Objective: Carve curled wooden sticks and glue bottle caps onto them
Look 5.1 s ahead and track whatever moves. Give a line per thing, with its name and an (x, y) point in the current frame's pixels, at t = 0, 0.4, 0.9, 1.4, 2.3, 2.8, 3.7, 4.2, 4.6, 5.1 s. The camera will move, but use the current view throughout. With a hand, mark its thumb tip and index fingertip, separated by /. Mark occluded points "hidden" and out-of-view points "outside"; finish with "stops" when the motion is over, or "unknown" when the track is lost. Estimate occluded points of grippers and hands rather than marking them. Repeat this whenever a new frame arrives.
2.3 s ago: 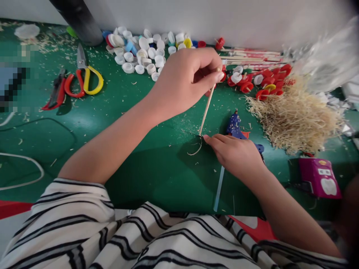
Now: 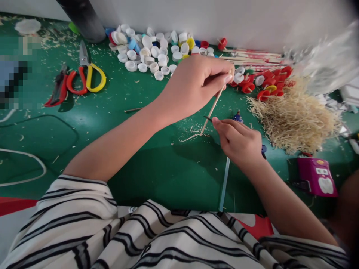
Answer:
small black craft knife: (212, 120) (209, 127) (204, 137) (212, 120) (204, 137) (218, 115) (205, 138) (216, 118) (206, 131) (213, 122)
left hand: (226, 77)/(222, 98) (223, 73)/(220, 95) (220, 75)/(219, 95) (227, 76)/(218, 100) (229, 79)/(220, 101) (236, 73)/(221, 95) (230, 79)/(219, 99) (234, 78)/(231, 91) (232, 78)/(230, 90) (235, 77)/(227, 89)
right hand: (219, 126)/(210, 120) (215, 131)/(208, 129) (217, 143)/(203, 136) (217, 123)/(211, 121) (214, 140)/(203, 136) (221, 120)/(214, 119) (215, 141)/(203, 137) (219, 124)/(213, 121) (214, 137)/(206, 133) (218, 128)/(212, 124)

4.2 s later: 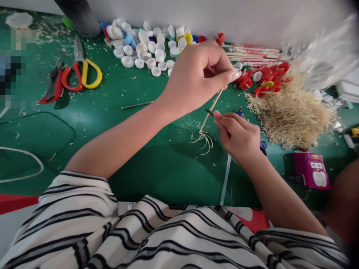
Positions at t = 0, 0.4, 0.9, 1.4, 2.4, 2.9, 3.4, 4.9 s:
small black craft knife: (213, 114) (204, 127) (211, 118) (210, 118) (212, 117) (206, 126) (207, 126) (213, 119)
left hand: (231, 73)/(227, 85) (228, 73)/(227, 84) (232, 72)/(223, 83) (229, 73)/(221, 84) (231, 72)/(219, 84) (226, 71)/(214, 81) (228, 75)/(212, 80) (257, 60)/(235, 73)
right hand: (217, 120)/(210, 117) (212, 133)/(203, 130) (216, 123)/(209, 120) (215, 124)/(209, 122) (215, 121)/(211, 121) (211, 131)/(206, 130) (215, 130)/(206, 127) (216, 124)/(212, 125)

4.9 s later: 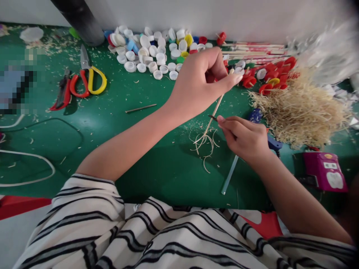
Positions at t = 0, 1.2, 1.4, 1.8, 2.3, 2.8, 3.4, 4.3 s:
thin wooden stick: (218, 104) (222, 102) (219, 102) (209, 100) (202, 92) (195, 92) (191, 90) (195, 91)
small black craft knife: (217, 120) (212, 123) (212, 124) (224, 123) (205, 115) (198, 107) (193, 111) (193, 112)
left hand: (260, 59)/(238, 74) (252, 75)/(239, 93) (254, 66)/(231, 95) (233, 72)/(227, 88) (226, 56)/(227, 74) (217, 49)/(219, 67) (207, 51)/(211, 64) (213, 58)/(214, 74)
right hand: (220, 125)/(216, 126) (212, 135)/(205, 134) (218, 128)/(212, 126) (222, 124)/(217, 126) (204, 114)/(200, 115) (202, 110)/(198, 112) (197, 117)/(194, 117) (197, 117)/(195, 118)

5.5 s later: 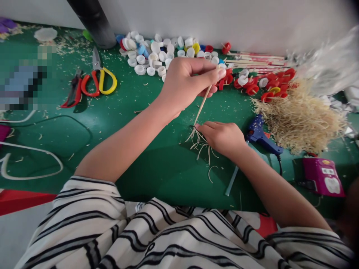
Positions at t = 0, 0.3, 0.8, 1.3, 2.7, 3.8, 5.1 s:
small black craft knife: (195, 128) (197, 124) (199, 123) (199, 128) (206, 124) (211, 122) (222, 111)
left hand: (223, 70)/(218, 83) (224, 70)/(218, 82) (226, 69)/(215, 84) (237, 63)/(213, 82) (223, 79)/(217, 95) (220, 79)/(220, 88) (221, 85)/(220, 82)
right hand: (203, 130)/(197, 128) (202, 126)/(198, 126) (205, 128)/(200, 126) (204, 129)/(200, 128) (210, 124)/(206, 124) (211, 122)/(210, 126) (215, 111)/(212, 101)

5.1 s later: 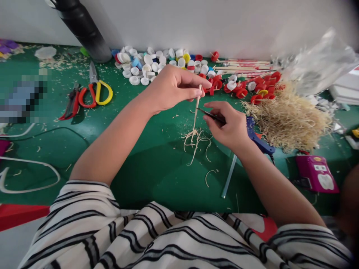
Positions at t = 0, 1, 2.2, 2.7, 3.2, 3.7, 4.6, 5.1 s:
thin wooden stick: (197, 108) (206, 110) (206, 112) (207, 113) (209, 113) (211, 114) (278, 104) (269, 116)
small black craft knife: (212, 116) (211, 117) (211, 123) (215, 120) (217, 120) (222, 117) (297, 107) (287, 117)
left hand: (208, 92)/(207, 90) (211, 105)/(208, 107) (202, 105)/(202, 109) (205, 101)/(203, 107) (212, 100)/(208, 106) (209, 97)/(205, 104) (219, 141)/(224, 138) (236, 155)/(242, 146)
right hand: (206, 116)/(202, 107) (202, 116)/(201, 114) (204, 121)/(200, 119) (206, 120)/(200, 121) (207, 120)/(203, 122) (207, 120)/(206, 123) (277, 111)/(274, 107) (270, 122)/(273, 125)

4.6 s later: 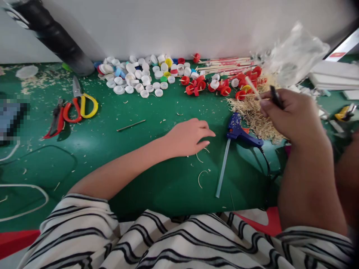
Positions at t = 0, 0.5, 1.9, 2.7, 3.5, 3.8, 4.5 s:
thin wooden stick: (259, 97) (253, 110) (243, 123) (242, 123) (239, 122) (244, 125) (244, 128)
small black craft knife: (277, 99) (270, 109) (258, 124) (256, 124) (250, 122) (258, 124) (253, 124)
blue hot glue gun: (238, 132) (241, 131) (234, 142) stops
left hand: (207, 141)/(213, 136) (226, 152)/(232, 142) (222, 168)/(224, 156) (221, 166)/(225, 156) stops
right hand: (259, 105)/(256, 101) (255, 116)/(258, 118) (247, 127)/(243, 124) (245, 127)/(242, 124) (243, 124)/(248, 131) (247, 127)/(256, 133) (244, 128)/(251, 135)

